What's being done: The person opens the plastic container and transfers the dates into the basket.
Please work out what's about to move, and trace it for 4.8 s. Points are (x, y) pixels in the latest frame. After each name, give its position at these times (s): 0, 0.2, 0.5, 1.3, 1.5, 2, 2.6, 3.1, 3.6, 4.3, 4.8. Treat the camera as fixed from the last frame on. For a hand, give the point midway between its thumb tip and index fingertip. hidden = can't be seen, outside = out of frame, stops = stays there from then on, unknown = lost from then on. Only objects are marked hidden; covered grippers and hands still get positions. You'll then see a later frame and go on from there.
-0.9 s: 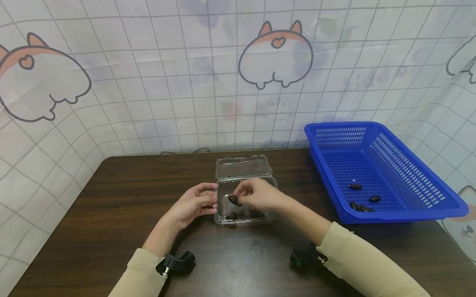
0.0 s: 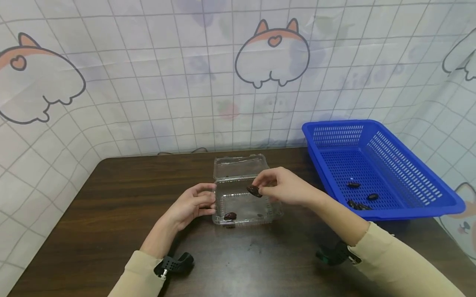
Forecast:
dark brown date: (254, 191) (260, 188) (270, 183) (305, 173) (315, 170) (329, 167) (348, 169) hidden hidden hidden hidden
right hand: (255, 187) (261, 184) (270, 180) (304, 173) (314, 169) (329, 165) (345, 166) (341, 166) (327, 167) (296, 175) (275, 186)

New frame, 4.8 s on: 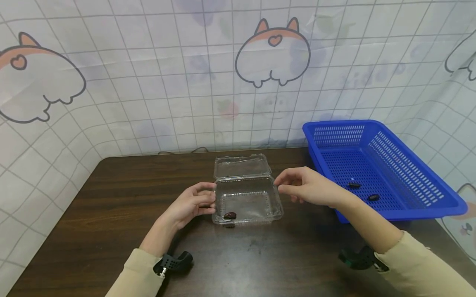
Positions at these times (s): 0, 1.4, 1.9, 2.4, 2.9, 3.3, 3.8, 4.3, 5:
dark brown date: (230, 216) (230, 216) (230, 216) (229, 215) (229, 216) (231, 216) (231, 216) (233, 214) (236, 207)
right hand: (274, 187) (236, 203) (231, 207) (231, 210) (231, 213) (233, 213) (233, 214) (235, 213) (237, 205)

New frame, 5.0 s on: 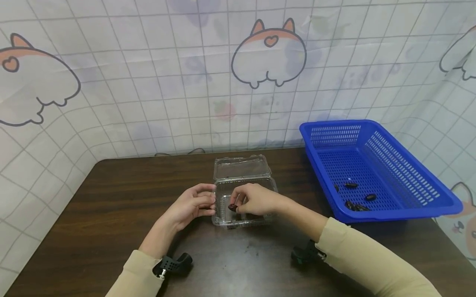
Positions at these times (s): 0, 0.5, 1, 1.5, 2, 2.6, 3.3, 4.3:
dark brown date: (234, 208) (239, 204) (245, 198) (262, 193) (284, 182) (306, 171) (333, 166) hidden
right hand: (234, 206) (239, 203) (244, 196) (260, 192) (281, 183) (303, 172) (329, 166) (343, 172)

